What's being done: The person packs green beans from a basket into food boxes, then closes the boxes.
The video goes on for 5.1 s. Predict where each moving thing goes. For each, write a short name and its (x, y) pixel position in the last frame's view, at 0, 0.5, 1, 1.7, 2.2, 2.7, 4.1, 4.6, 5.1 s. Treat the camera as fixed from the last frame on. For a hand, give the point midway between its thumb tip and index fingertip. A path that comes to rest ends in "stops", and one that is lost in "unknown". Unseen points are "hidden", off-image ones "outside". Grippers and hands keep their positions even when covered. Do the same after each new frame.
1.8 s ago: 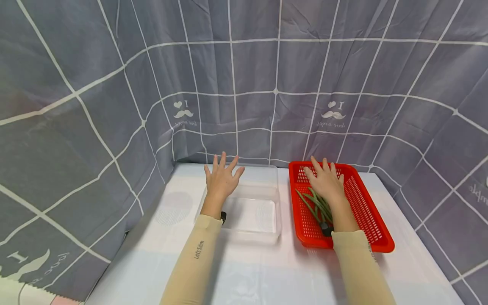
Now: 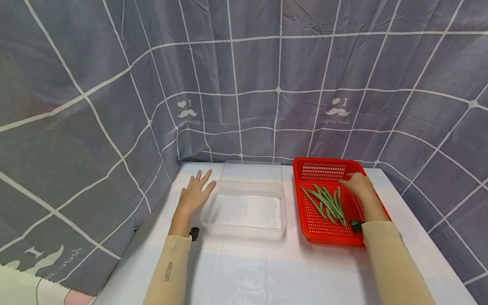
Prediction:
green bean: hidden hidden hidden hidden hidden hidden (331, 191) (307, 175) (276, 176)
left hand: (209, 176) (210, 186) (210, 193) (207, 195) stops
right hand: (343, 178) (345, 185) (345, 191) (342, 197) (340, 204) (338, 204) (327, 190) (303, 172) (272, 177)

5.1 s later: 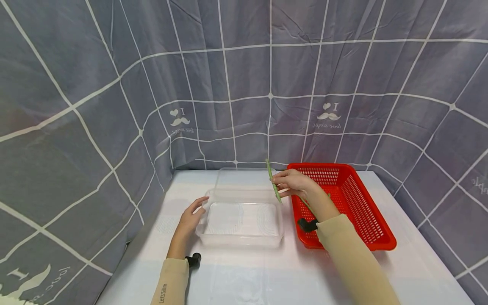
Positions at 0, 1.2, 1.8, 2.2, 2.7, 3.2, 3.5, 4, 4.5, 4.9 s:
green bean: (273, 181) (251, 215) (252, 219) (244, 227) stops
right hand: (269, 182) (246, 216) (249, 220) (249, 219) (246, 209) (273, 182) (297, 175) (317, 184) (325, 195) (326, 205)

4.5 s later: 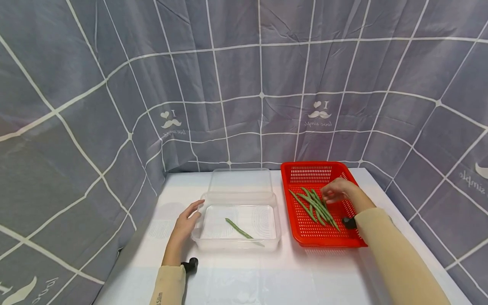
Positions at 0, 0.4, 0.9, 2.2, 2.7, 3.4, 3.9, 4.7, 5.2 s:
green bean: hidden hidden hidden (285, 181) (259, 187) (241, 207) (242, 217) (243, 227) (244, 227)
right hand: (319, 193) (320, 203) (319, 206) (282, 179) (256, 187) (239, 208) (240, 219) (241, 222) (243, 199)

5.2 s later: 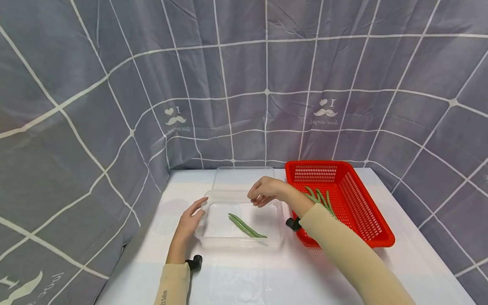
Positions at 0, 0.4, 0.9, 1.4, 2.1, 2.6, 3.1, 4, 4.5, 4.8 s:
right hand: (247, 199) (276, 180) (303, 179) (316, 184) (328, 196) (332, 201) (332, 204) (330, 205) stops

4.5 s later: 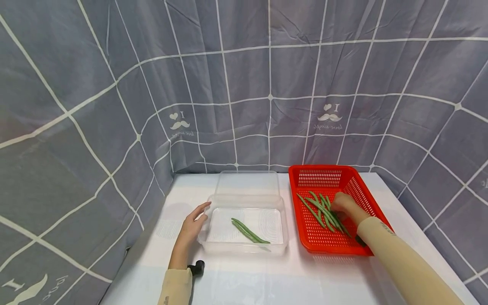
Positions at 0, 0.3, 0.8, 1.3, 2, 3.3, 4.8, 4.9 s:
green bean: (334, 216) (335, 215) (331, 211) (314, 200) (287, 194) (253, 219) (239, 236) (239, 236)
right hand: (333, 210) (332, 210) (327, 204) (309, 191) (281, 187) (245, 214) (243, 221) (242, 216)

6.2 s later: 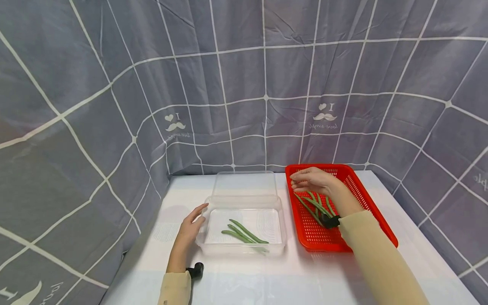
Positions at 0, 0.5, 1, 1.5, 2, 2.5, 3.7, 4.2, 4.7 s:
green bean: (334, 214) (334, 214) (334, 214) (334, 214) (334, 214) (334, 214) (332, 212) (330, 208) (316, 196)
right hand: (288, 179) (302, 188) (317, 193) (329, 198) (333, 204) (333, 206) (330, 208) (325, 203) (310, 192)

